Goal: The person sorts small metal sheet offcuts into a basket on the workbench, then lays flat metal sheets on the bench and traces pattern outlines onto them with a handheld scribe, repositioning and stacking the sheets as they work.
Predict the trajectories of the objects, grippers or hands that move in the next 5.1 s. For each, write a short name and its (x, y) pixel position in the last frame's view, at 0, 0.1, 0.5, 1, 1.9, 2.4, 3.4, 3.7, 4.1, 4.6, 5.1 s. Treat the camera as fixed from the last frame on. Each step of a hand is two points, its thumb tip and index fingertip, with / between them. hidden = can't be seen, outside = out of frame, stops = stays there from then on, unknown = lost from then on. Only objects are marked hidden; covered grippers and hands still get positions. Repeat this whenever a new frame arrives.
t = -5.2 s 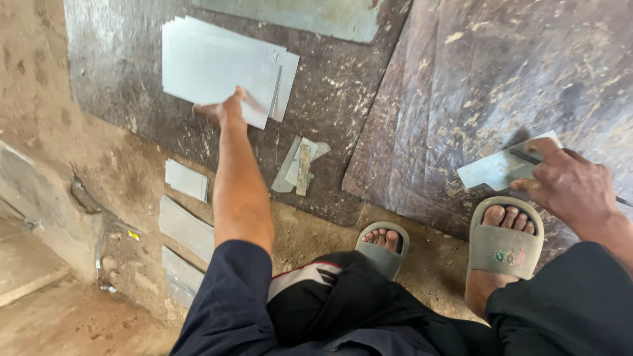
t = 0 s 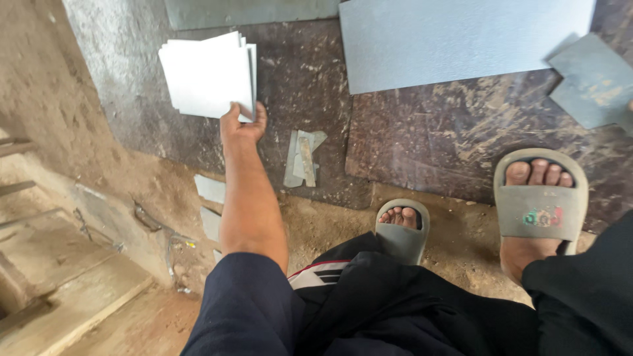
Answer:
stack of metal sheets: (208, 77) (208, 68) (261, 16) (301, 5) stops
rectangular metal sheet: (465, 40) (465, 40) (465, 40) (460, 19) (484, 70) (479, 70) (471, 69) stops
notched metal template: hidden hidden (603, 80) (617, 80) (528, 87) (558, 61) (568, 62) (569, 62) (568, 63) (563, 71) (567, 61)
dark metal scribe: hidden hidden outside outside outside (627, 107) (625, 106) outside outside (606, 156) (617, 149)
left hand: (230, 97)/(243, 97) (227, 84)/(238, 78) (292, 5)/(309, 1) (473, 25)/outside (482, 82)/(517, 52) (556, 108)/(562, 29) (548, 111)/(581, 32) (549, 111)/(583, 31) (547, 111)/(583, 32) (546, 107)/(582, 34) (550, 106)/(588, 24)

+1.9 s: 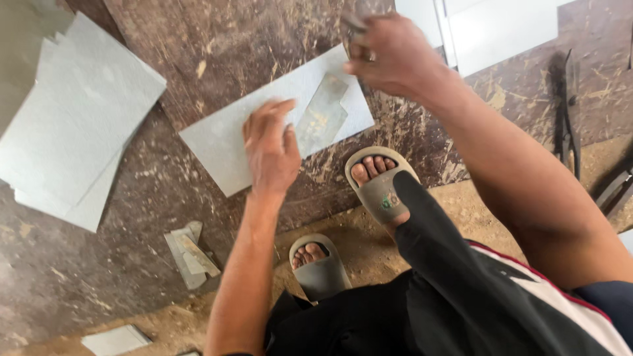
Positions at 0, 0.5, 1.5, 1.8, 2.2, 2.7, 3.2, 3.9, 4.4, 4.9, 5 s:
notched metal template: (320, 115) (329, 90) (336, 87) (336, 87) (337, 87) (338, 93) (337, 86) (341, 90) (340, 90) (338, 103) (334, 94)
dark metal scribe: (356, 26) (388, 99) (387, 99) (394, 98) (427, 136) (395, 136) (397, 130) (401, 120) (430, 109) (379, 108) (375, 106)
left hand: (290, 124)/(297, 96) (350, 118)/(315, 70) (349, 121)/(327, 68) (350, 121)/(328, 67) (349, 121)/(329, 67) (348, 118)/(329, 69) (349, 116)/(331, 60) (349, 122)/(333, 67) (349, 128)/(332, 69) (344, 110)/(319, 69) (343, 105)/(316, 62)
right hand: (352, 71)/(363, 63) (374, 114)/(392, 108) (372, 115)/(395, 111) (379, 117)/(397, 125) (410, 118)/(399, 139) (376, 130)/(382, 145) (380, 135)/(383, 147) (379, 119)/(390, 132) (400, 100)/(396, 94) (369, 132)/(387, 111) (368, 126)/(385, 111)

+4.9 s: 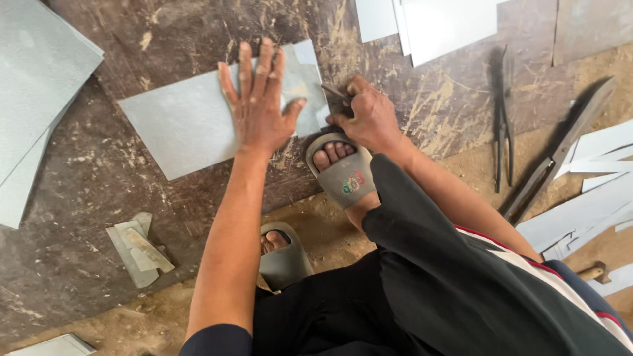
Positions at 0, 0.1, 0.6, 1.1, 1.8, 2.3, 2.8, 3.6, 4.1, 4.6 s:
rectangular metal sheet: (226, 111) (226, 111) (226, 111) (226, 111) (226, 111) (226, 111) (226, 111) (226, 111) (226, 105) (166, 76)
notched metal template: (299, 89) (294, 79) (295, 82) (295, 82) (302, 81) (305, 83) (307, 83) (281, 125) (274, 132) (313, 86)
dark metal scribe: (339, 95) (335, 93) (337, 90) (338, 92) (344, 55) (339, 66) (338, 58) (363, 72) (338, 83) (319, 92)
left hand: (305, 97)/(279, 52) (304, 91)/(275, 43) (302, 93)/(278, 45) (303, 93)/(279, 46) (305, 95)/(282, 47) (303, 94)/(282, 50) (303, 91)/(285, 57) (282, 124)/(256, 85) (211, 115)/(184, 83) (181, 113)/(189, 116)
right hand: (330, 120)/(347, 98) (329, 114)/(345, 99) (328, 111)/(349, 102) (328, 112)/(352, 106) (322, 39)/(321, 63) (311, 54)/(323, 74) (310, 62)/(320, 74) (335, 69)/(327, 69) (294, 162)/(295, 153) (321, 116)/(336, 105)

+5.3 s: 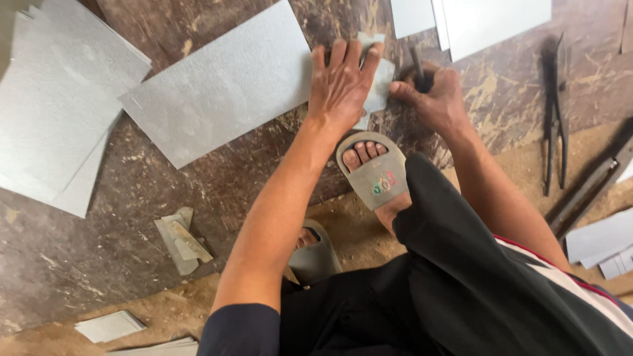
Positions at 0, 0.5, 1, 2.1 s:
notched metal template: (374, 81) (357, 87) (283, 58) (303, 66)
dark metal scribe: (418, 69) (420, 68) (388, 82) (426, 85)
left hand: (357, 109)/(382, 40) (344, 60)/(334, 42) (289, 74)/(258, 26) (317, 99)/(284, 46)
right hand: (392, 86)/(406, 88) (394, 81)/(404, 87) (365, 88)/(379, 92) (386, 71)/(394, 101)

